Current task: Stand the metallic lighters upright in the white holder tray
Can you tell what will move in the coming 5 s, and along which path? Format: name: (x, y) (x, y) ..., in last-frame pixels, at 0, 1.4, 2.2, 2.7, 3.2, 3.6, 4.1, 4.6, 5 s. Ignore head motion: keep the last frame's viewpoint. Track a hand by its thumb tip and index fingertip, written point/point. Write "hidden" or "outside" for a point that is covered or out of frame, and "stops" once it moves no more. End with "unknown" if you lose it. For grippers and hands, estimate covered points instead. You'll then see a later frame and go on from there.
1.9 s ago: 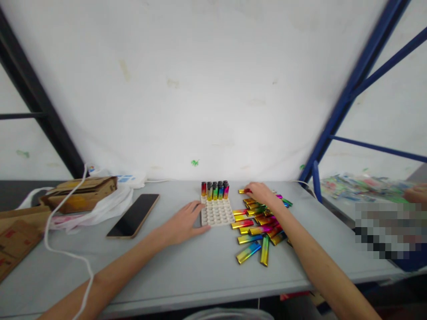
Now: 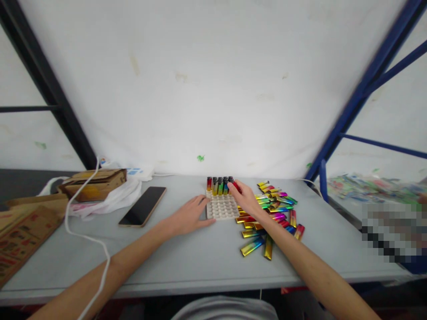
red-gold metallic lighter: (237, 187) (210, 187) stops
gold metallic lighter: hidden hidden (263, 185) (250, 182) (230, 192) (230, 189) (228, 192) (215, 189) (215, 190)
right hand: (229, 184)/(234, 193) (207, 187)/(209, 183) (260, 198)/(257, 196) (254, 184)/(250, 184) (227, 179)/(223, 185) (227, 182)/(232, 195) (224, 180)/(220, 186) (217, 190)/(217, 189) (215, 190)/(225, 191)

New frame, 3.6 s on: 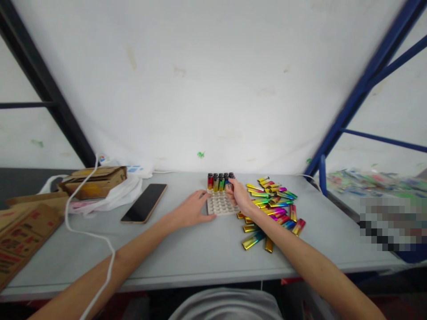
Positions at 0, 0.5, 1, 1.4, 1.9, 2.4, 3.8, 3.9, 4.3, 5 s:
gold metallic lighter: (231, 185) (228, 187) (215, 185) stops
green-gold metallic lighter: hidden hidden hidden hidden hidden (259, 185) (248, 186) (245, 186) (244, 188) (242, 188)
right hand: (227, 178)/(233, 191) (225, 176)/(221, 182) (217, 187)/(218, 185) (216, 186)/(225, 187) (256, 185)/(256, 185) (254, 188)/(254, 188) (245, 183)/(246, 182) (243, 183)/(243, 182) (242, 179)/(241, 190) (238, 180)/(244, 192)

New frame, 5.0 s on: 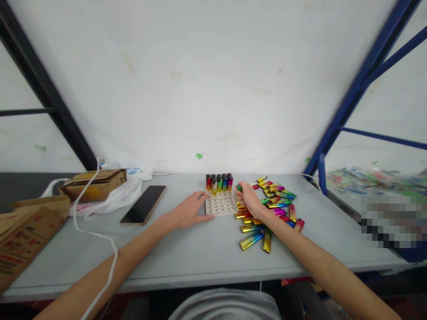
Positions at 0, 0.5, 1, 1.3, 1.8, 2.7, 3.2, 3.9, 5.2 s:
green-gold metallic lighter: (240, 188) (230, 194) (220, 188) stops
gold metallic lighter: hidden hidden hidden hidden hidden (255, 184) (244, 178) (226, 183) (215, 191)
right hand: (236, 181)/(242, 192) (224, 189)/(227, 190) (221, 187)/(222, 189) (219, 184)/(224, 187) (229, 181)/(237, 186) (253, 185)/(249, 186) (250, 178)/(249, 178) (223, 179)/(222, 183) (218, 190)/(222, 195)

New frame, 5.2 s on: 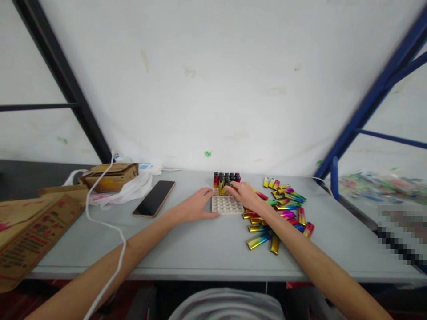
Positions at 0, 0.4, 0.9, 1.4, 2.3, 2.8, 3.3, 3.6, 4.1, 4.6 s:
red-gold metallic lighter: hidden hidden hidden (278, 185) (277, 182) (264, 171) (254, 176) (251, 174) (249, 182) (237, 183)
right hand: (225, 187)/(230, 193) (221, 189)/(227, 187) (219, 191)/(227, 193) (274, 175)/(273, 174) (270, 187)/(273, 178) (261, 177)/(264, 158) (249, 178)/(252, 167) (247, 175)/(246, 173) (241, 178)/(246, 190) (237, 174)/(232, 180)

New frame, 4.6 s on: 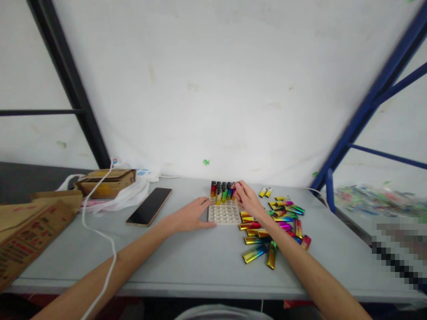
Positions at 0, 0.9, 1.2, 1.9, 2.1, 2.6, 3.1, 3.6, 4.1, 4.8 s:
red-gold metallic lighter: (235, 193) (214, 190) stops
red-gold metallic lighter: (256, 203) (256, 203) (256, 203) (256, 203) (256, 203) (256, 203) (256, 203) (256, 203) (256, 203) (249, 191)
right hand: (235, 184)/(230, 190) (212, 190)/(213, 187) (210, 192)/(212, 191) (206, 190)/(209, 191) (210, 187)/(212, 187) (213, 182)/(216, 182) (210, 190)/(213, 190) (223, 172)/(220, 171) (257, 200)/(258, 199) (249, 188)/(246, 189)

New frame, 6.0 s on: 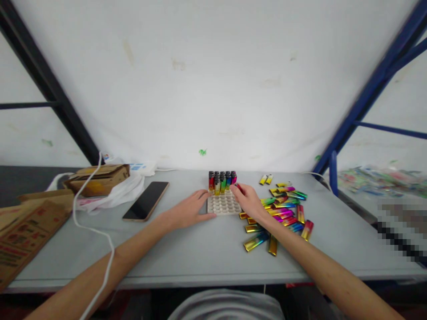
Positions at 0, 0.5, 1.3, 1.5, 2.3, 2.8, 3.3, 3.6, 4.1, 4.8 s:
red-gold metallic lighter: (240, 188) (223, 178) (211, 183) stops
silver-gold metallic lighter: (269, 180) (269, 180) (269, 180) (269, 180) (268, 176) (263, 180) (261, 179) (257, 185) (256, 185) (255, 167)
silver-gold metallic lighter: (263, 180) (263, 180) (263, 180) (263, 180) (263, 180) (260, 182) (258, 192) stops
right hand: (231, 186)/(237, 196) (214, 180)/(219, 184) (209, 188)/(208, 184) (213, 181)/(208, 174) (262, 177)/(263, 174) (260, 185)/(257, 179) (258, 185)/(257, 178) (258, 186)/(256, 184) (254, 187)/(253, 182) (254, 158)/(252, 171)

